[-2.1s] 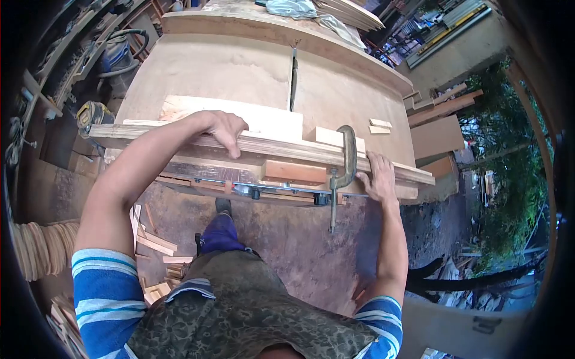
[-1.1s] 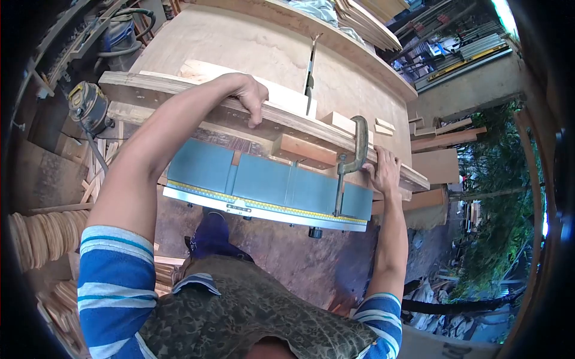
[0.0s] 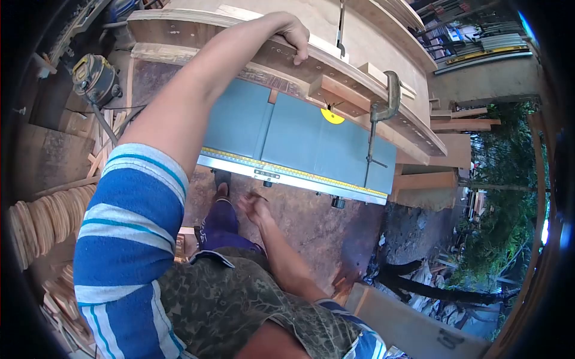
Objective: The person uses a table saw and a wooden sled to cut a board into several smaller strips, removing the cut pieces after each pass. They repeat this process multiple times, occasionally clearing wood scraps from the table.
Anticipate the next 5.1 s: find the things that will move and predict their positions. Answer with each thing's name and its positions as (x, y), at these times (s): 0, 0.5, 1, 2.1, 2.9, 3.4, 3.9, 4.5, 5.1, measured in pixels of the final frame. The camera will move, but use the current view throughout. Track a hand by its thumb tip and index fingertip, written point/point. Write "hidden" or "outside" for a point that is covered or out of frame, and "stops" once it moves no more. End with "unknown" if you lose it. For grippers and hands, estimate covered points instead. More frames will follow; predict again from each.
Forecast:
plywood crosscut sled: (313, 38) (315, 34) (317, 32) (318, 33) (315, 32) (317, 42) (324, 50) (320, 52) (320, 52)
wide pine board: (286, 27) (287, 27) (285, 23) (291, 23) (285, 22) (297, 25) (307, 40) (298, 53) (299, 50)
small wood strip: (346, 57) (346, 57) (346, 57) (346, 57) (346, 57) (346, 57) (346, 57) (397, 71) (404, 99)
left hand: (295, 63)/(293, 60) (293, 64)/(293, 58) (296, 62)/(298, 51) (284, 57)/(286, 44) (280, 56)/(283, 44) (285, 52)/(290, 42) (300, 67)/(300, 56) (268, 46)/(278, 26) (277, 43)/(286, 27)
right hand: (249, 199)/(248, 191) (279, 234)/(280, 224) (431, 147)/(436, 129) (398, 120)/(402, 105) (399, 122)/(403, 107) (401, 121)/(403, 105) (358, 72)/(354, 65) (404, 76)/(405, 78) (418, 112)/(419, 111)

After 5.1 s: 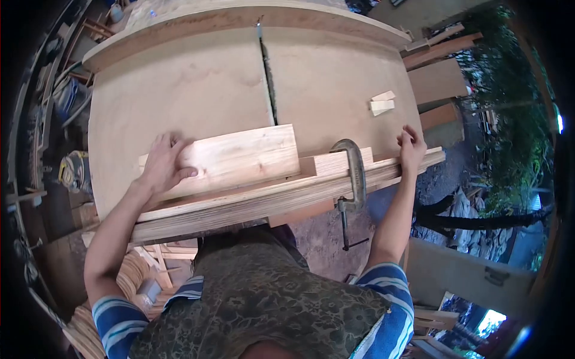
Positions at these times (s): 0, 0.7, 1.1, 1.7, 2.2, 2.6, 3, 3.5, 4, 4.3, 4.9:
plywood crosscut sled: (248, 115) (249, 119) (243, 110) (244, 109) (241, 106) (242, 102) (241, 102) (244, 101) (246, 112) stops
wide pine board: (223, 161) (226, 169) (225, 179) (219, 179) (219, 176) (218, 176) (218, 180) (218, 176) (218, 176) (215, 176) (215, 183)
left hand: (194, 174)/(189, 140) (224, 229)/(221, 183) (212, 228)/(218, 188) (212, 225)/(216, 184) (213, 228)/(218, 188) (213, 228)/(216, 187) (215, 232)/(216, 192) (214, 225)/(217, 186) (214, 227)/(218, 188) stops
right hand: (404, 130)/(405, 124) (400, 132)/(399, 127) (394, 159)/(391, 152) (316, 221)/(313, 216) (238, 192)/(230, 194) (236, 192)/(229, 192) (238, 193)/(232, 191) (312, 245)/(312, 237) (378, 186)/(386, 166) (373, 185)/(380, 165) (373, 181)/(379, 165)

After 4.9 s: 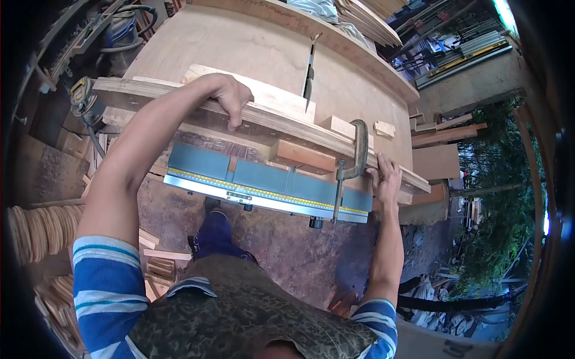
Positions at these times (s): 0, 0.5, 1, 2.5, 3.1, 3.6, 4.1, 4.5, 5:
plywood crosscut sled: (282, 85) (279, 82) (273, 84) (282, 79) (281, 75) (276, 104) (269, 156) stops
wide pine board: (253, 92) (250, 93) (241, 89) (242, 83) (244, 89) (230, 129) (221, 200) (222, 194) (227, 194)
small wood strip: hidden (312, 109) (312, 109) (312, 109) (312, 109) (312, 109) (312, 109) (312, 109) (334, 173)
left hand: (227, 130)/(244, 111) (229, 130)/(242, 113) (233, 128)/(240, 119) (238, 127)/(248, 101) (197, 124)/(188, 91) (184, 170)/(171, 131) (174, 248)/(157, 212) (166, 200)/(155, 161) (168, 198)/(162, 161)
right hand: (371, 170)/(379, 154) (372, 167)/(381, 152) (328, 261)/(327, 260) (379, 167)/(380, 150) (373, 166)/(379, 150) (371, 198)/(380, 181) (374, 253)/(377, 232) (325, 192)/(323, 176) (346, 164)/(347, 160)

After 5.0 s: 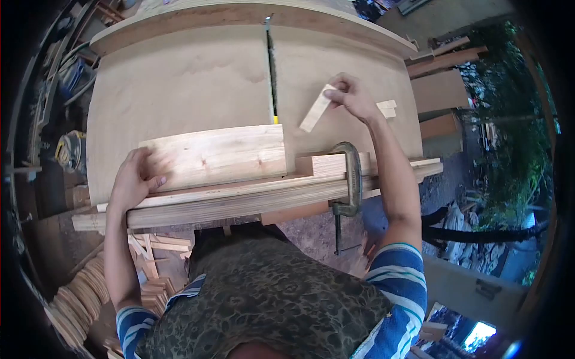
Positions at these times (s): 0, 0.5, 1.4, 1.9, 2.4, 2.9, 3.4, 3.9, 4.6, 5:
wide pine board: (214, 158) (226, 157) (226, 154) (224, 153) (216, 156) (218, 144) (226, 154) (223, 156) (222, 164) (221, 170)
small wood strip: (317, 109) (375, 125) (376, 135) stops
left hand: (163, 181)/(149, 151) (166, 183)/(159, 159) (202, 164)/(201, 137) (217, 169)/(210, 143) (189, 151)/(188, 125) (182, 177)/(184, 162) (222, 160)/(233, 133) (222, 160)/(230, 142) (217, 225)/(223, 180) (213, 219)/(223, 175)
right hand: (324, 97)/(326, 93) (392, 118)/(396, 115) (400, 142)/(400, 138) (399, 142)/(400, 139) (396, 141)/(396, 139) (396, 142)/(396, 139) (399, 141)/(399, 139) (399, 142)/(400, 139) (407, 145)/(406, 141) (255, 242)/(253, 228)

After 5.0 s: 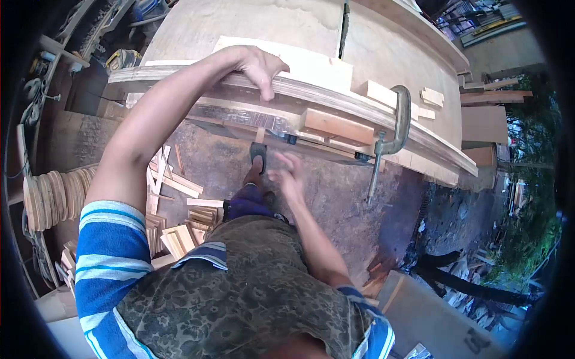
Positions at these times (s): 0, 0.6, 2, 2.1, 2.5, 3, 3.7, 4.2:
plywood crosscut sled: (313, 49) (312, 44) (311, 46) (313, 43) (311, 43) (309, 46) (302, 50) (303, 36)
wide pine board: (286, 63) (284, 59) (281, 57) (280, 56) (278, 58) (274, 59) (266, 59) (264, 51)
left hand: (260, 100)/(282, 76) (261, 101)/(283, 79) (260, 100)/(279, 80) (261, 100)/(280, 79) (261, 104)/(278, 83) (266, 103)/(278, 85) (271, 105)/(278, 93) (271, 101)/(277, 79)
right hand: (282, 167)/(287, 153) (279, 121)/(270, 116) (409, 144)/(423, 126) (409, 144)/(422, 126) (409, 145)/(422, 127) (408, 143)/(423, 125) (319, 233)/(317, 228) (260, 230)/(264, 220)

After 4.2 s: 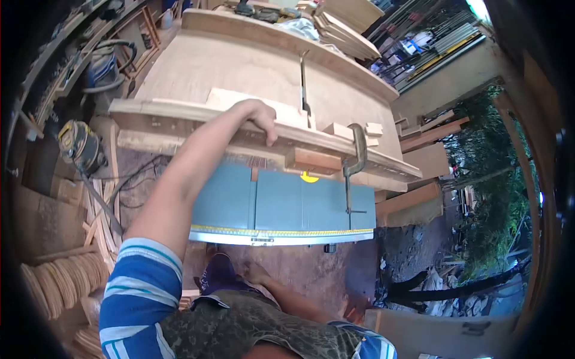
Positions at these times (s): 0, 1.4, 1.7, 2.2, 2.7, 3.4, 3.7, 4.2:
plywood crosscut sled: (280, 97) (296, 100) (296, 97) (292, 97) (289, 158) (289, 168) stops
wide pine board: (259, 107) (275, 113) (277, 113) (276, 115) (268, 195) (264, 198) (264, 198) (270, 199)
small wood strip: (312, 122) (312, 122) (312, 122) (312, 122) (312, 122) (310, 203) (338, 169) (377, 175)
left hand: (266, 145)/(264, 130) (251, 143)/(245, 116) (253, 143)/(246, 116) (252, 146)/(244, 120) (250, 242)/(242, 213) (231, 196)/(228, 161) (229, 196)/(233, 165) (242, 193)/(243, 168)
right hand: (245, 274)/(246, 266) (370, 164)/(369, 151) (369, 165)/(369, 151) (369, 165)/(369, 151) (377, 236)/(378, 215) (322, 194)/(318, 180) (358, 160)/(357, 153) (388, 173)/(391, 168)

